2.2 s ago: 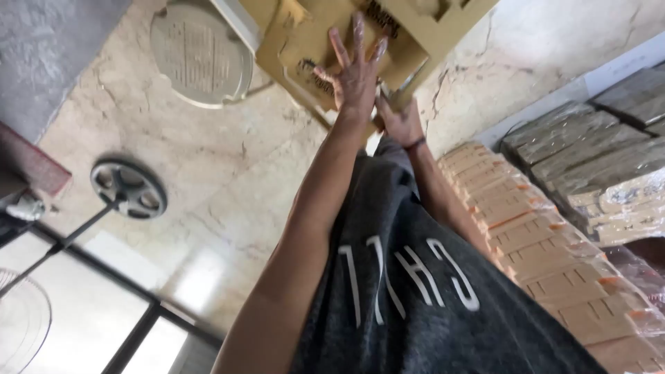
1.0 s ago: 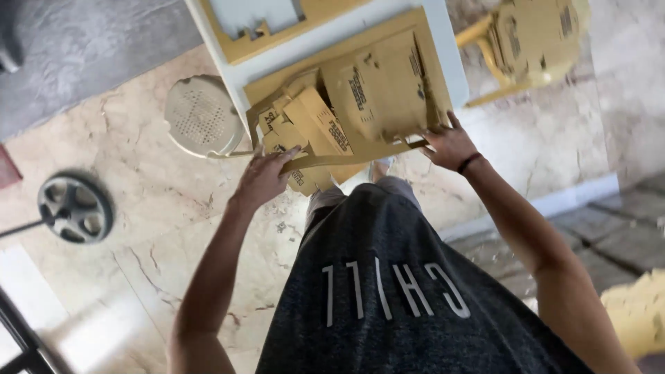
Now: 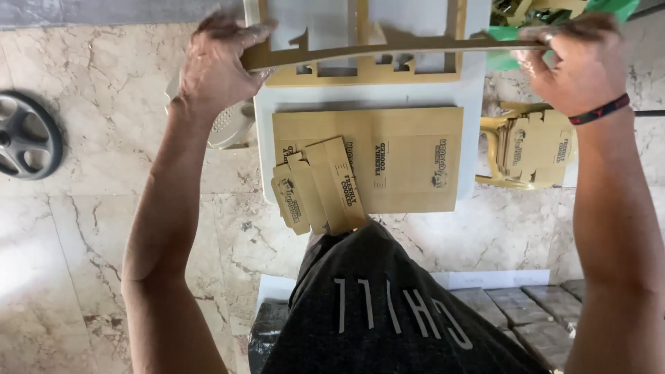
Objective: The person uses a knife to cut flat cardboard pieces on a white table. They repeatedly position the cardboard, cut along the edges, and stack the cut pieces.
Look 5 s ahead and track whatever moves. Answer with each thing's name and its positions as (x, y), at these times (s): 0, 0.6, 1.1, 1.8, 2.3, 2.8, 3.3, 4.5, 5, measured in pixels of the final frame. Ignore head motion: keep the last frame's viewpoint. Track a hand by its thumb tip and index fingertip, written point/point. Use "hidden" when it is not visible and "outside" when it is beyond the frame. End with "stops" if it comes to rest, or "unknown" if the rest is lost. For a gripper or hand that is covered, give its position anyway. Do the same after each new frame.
cardboard offcut frame with two openings: (384, 44) (366, 32) (365, 16) (368, 44) stops
bunch of die-cut cardboard box blanks: (320, 189) (320, 189) (320, 189) (323, 192) (314, 199) (413, 175) (558, 196) (543, 142) (538, 144)
left hand: (270, 70)/(273, 23) (288, 90)/(300, 51) (273, 42)/(247, 2) (286, 173)/(247, 158) (290, 241)/(281, 229) (373, 227)/(377, 216) (497, 243)/(488, 216) (370, 286)/(353, 282) (347, 265)/(324, 262)
right hand: (535, 37)/(525, 43) (439, 81)/(435, 70) (453, 50)/(467, 53) (386, 174)/(394, 164) (355, 223)/(352, 210) (484, 241)/(464, 224) (588, 226)/(582, 230) (562, 129)/(593, 129) (558, 128)/(588, 126)

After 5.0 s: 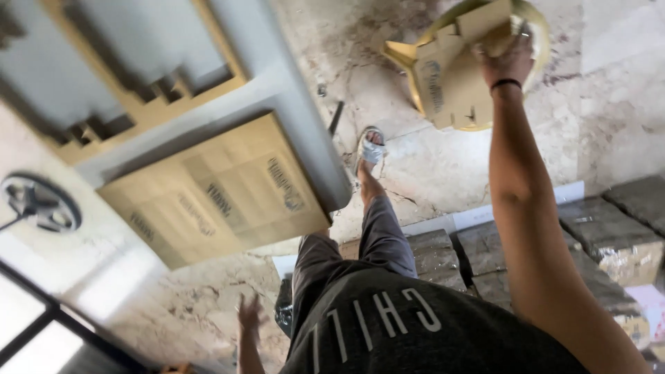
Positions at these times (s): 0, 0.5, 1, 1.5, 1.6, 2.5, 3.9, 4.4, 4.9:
bunch of die-cut cardboard box blanks: (468, 68) (435, 107) stops
left hand: (256, 294)/(240, 291) (163, 262)/(155, 255) (153, 272)/(148, 260) (160, 276)/(156, 258) (159, 278)/(155, 260) (111, 195)/(106, 168) (104, 192)/(104, 184) (93, 205)/(108, 181) (96, 221)/(99, 187)
right hand: (475, 45)/(523, 23) (324, 219)/(335, 218) (310, 220)/(323, 221) (307, 229)/(316, 219) (307, 227)/(317, 219) (312, 216)/(315, 225) (315, 212)/(327, 209) (307, 211)/(320, 212) (306, 209)/(322, 208)

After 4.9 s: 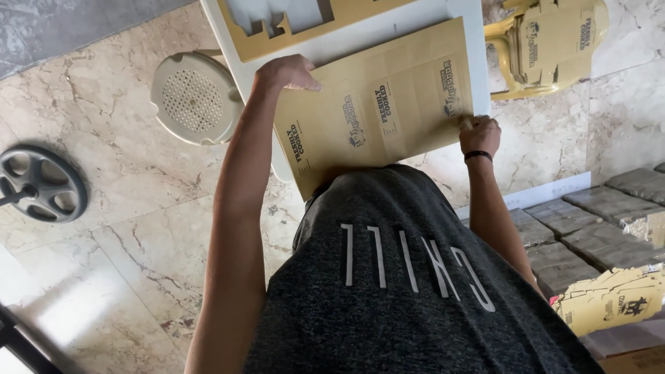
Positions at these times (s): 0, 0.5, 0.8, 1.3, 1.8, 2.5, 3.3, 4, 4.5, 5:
batch of printed rectangular cardboard sheets: (374, 109) (381, 124) (370, 127) (377, 133) (379, 132) (382, 131) (376, 134) stops
left hand: (317, 90)/(309, 68) (311, 111)/(317, 88) (309, 101)/(313, 83) (353, 118)/(347, 86) (423, 134)/(428, 87) (421, 137)/(434, 90) (426, 146)/(438, 114) (399, 140)/(430, 119) (389, 96)/(385, 65) (398, 146)/(441, 141)
right hand: (462, 120)/(474, 121) (468, 134)/(484, 135) (452, 160)/(454, 161) (457, 153)/(453, 151) (446, 154)/(467, 170) (449, 154)/(463, 154) (428, 76)/(437, 106) (479, 170)/(463, 168) (402, 173)/(398, 178) (391, 180)/(393, 192)

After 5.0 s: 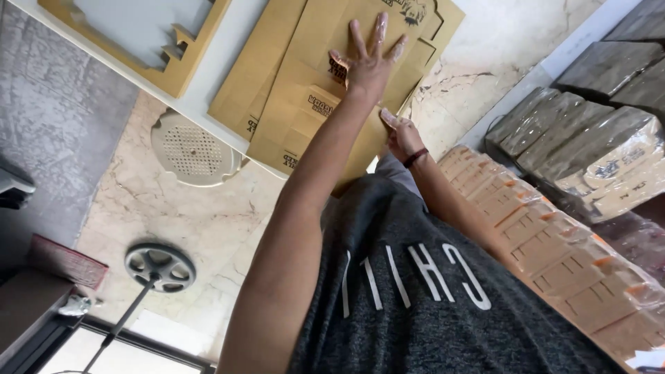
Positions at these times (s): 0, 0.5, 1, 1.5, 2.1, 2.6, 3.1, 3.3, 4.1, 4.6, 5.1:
batch of printed rectangular cardboard sheets: (341, 78) (346, 73) (349, 73) (354, 72) (349, 77) (355, 70) (352, 70) (350, 73) (342, 71) (350, 70) (344, 73)
left hand: (362, 74)/(407, 35) (371, 81)/(408, 33) (369, 68)/(417, 27) (372, 70)/(419, 27) (408, 56)/outside (392, 48)/outside (407, 57)/outside (399, 56)/outside (377, 55)/(407, 4) (366, 66)/(365, 30) (305, 141)/(288, 124)
right hand: (385, 113)/(393, 125) (397, 114)/(397, 120) (414, 62)/(432, 80) (421, 56)/(421, 73) (415, 66)/(419, 87) (420, 63)/(422, 70) (420, 56)/(418, 88) (418, 50)/(414, 78) (410, 58)/(417, 83) (482, 47)/(452, 47) (464, 79)/(442, 84)

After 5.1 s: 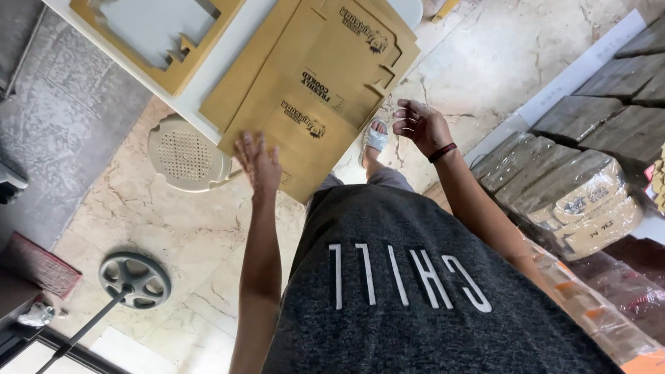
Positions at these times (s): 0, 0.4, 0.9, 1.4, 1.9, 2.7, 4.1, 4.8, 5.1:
batch of printed rectangular cardboard sheets: (317, 91) (312, 100) (303, 121) (301, 136) (300, 127) (297, 127) (307, 110) stops
left hand: (278, 148)/(264, 131) (309, 204)/(311, 194) (279, 188)/(277, 165) (300, 185)/(311, 138) (298, 181)/(309, 136) (293, 170)/(310, 136) (318, 141)/(308, 98) (308, 149)/(308, 105) (313, 152)/(311, 107)
right hand: (415, 101)/(398, 105) (353, 165)/(353, 178) (306, 200)/(309, 199) (308, 195)/(311, 196) (304, 190)/(305, 190) (302, 189)/(307, 199) (327, 153)/(331, 147) (319, 164)/(324, 173) (317, 166)/(321, 180)

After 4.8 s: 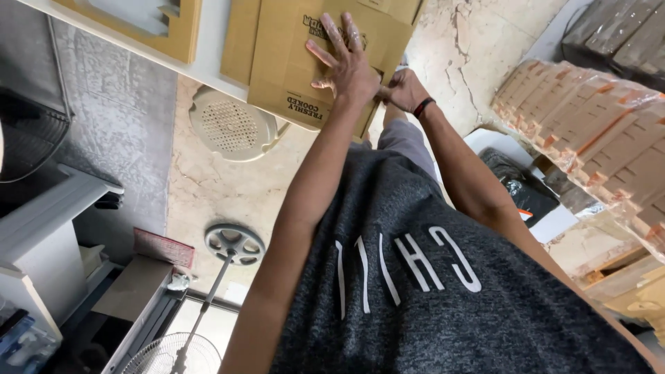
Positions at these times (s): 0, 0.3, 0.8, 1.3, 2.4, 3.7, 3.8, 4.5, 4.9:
batch of printed rectangular cardboard sheets: (338, 26) (341, 20) (339, 14) (343, 11) (338, 24) (338, 15) (337, 18) (333, 28) (336, 20)
left hand: (356, 75)/(341, 13) (363, 76)/(346, 15) (375, 59)/(337, 1) (378, 45)/outside (335, 92)/(348, 37) (355, 70)/(327, 19) (354, 71)/(324, 18) (353, 73)/(326, 18) (340, 75)/(325, 19)
right hand: (373, 90)/(382, 99) (372, 94)/(381, 110) (370, 75)/(383, 96) (369, 80)/(376, 96) (366, 80)/(373, 97) (360, 76)/(373, 103) (359, 72)/(372, 98) (355, 81)/(367, 102) (348, 82)/(363, 109)

